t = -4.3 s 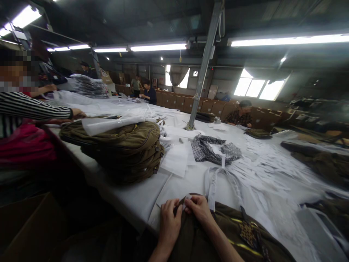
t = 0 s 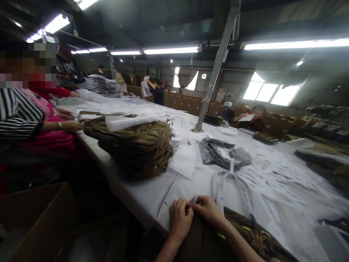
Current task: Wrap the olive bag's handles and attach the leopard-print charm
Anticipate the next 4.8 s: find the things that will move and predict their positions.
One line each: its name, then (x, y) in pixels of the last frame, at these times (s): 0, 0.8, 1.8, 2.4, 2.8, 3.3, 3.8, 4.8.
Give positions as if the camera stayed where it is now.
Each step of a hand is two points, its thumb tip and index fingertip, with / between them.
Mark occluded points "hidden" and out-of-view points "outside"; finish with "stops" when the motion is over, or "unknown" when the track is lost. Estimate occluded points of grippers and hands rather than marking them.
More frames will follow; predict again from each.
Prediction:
olive handbag: (226, 242) (228, 238) (231, 238) (232, 242) (229, 239) (233, 240) (236, 249) outside
left hand: (189, 208)/(191, 209) (189, 208)/(192, 208) (188, 204)/(190, 208) (187, 206)/(191, 208) (189, 204)/(187, 195) (190, 205)/(194, 207) (190, 205)/(193, 204) (187, 204)/(184, 199)
right hand: (194, 205)/(194, 208) (194, 205)/(193, 210) (207, 204)/(203, 198) (194, 203)/(193, 205) (195, 203)/(194, 204) (194, 201)/(195, 204) (196, 201)/(195, 204) (202, 221)/(204, 223)

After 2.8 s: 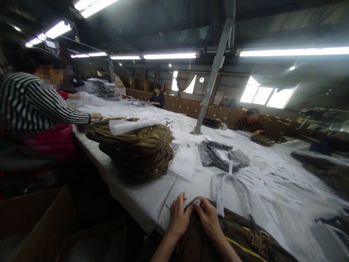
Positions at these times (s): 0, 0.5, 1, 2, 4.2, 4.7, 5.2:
olive handbag: (229, 239) (234, 239) (236, 248) outside (231, 241) (228, 247) (225, 245)
small white wrapping piece: (196, 203) (196, 201) (195, 200) (187, 201) (180, 198) stops
small white wrapping piece: hidden hidden hidden hidden (286, 220) (218, 209) (211, 206)
left hand: (190, 206)/(188, 196) (191, 207)/(195, 208) (191, 206)/(193, 205) (188, 206)/(185, 201) (205, 221)/(203, 213) (201, 220)/(204, 219) (200, 220)/(203, 220)
right hand: (196, 204)/(195, 206) (195, 202)/(196, 205) (197, 202)/(196, 205) (203, 222)/(205, 224) (289, 217)/(281, 215) (218, 208)/(221, 215) (213, 206)/(212, 208)

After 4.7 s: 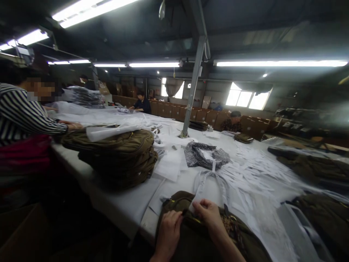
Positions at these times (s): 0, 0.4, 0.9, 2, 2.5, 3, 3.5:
olive handbag: (204, 237) (202, 235) (204, 235) (206, 230) stops
small white wrapping piece: (196, 203) (190, 202) (184, 206) (181, 207) stops
left hand: (181, 216)/(184, 216) (180, 216)/(184, 216) (179, 217)/(181, 208) (179, 215)/(179, 208) (178, 212)/(180, 216) (178, 213)/(180, 217) (178, 211)/(182, 214)
right hand: (195, 202)/(198, 209) (190, 200)/(191, 203) (187, 203)/(182, 205) (181, 209)/(177, 208) (183, 209)/(180, 204) (182, 209)/(178, 208) (182, 209)/(179, 213)

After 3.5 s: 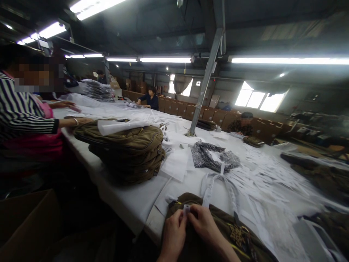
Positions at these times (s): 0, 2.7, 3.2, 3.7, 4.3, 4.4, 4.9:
olive handbag: (215, 237) hidden hidden (221, 251) (221, 259) (220, 258) (222, 255)
small white wrapping piece: (187, 210) hidden hidden (198, 212) stops
right hand: (190, 212)/(187, 217) outside outside outside (195, 220)/(197, 232) (196, 219)/(196, 230) (195, 219)/(196, 226)

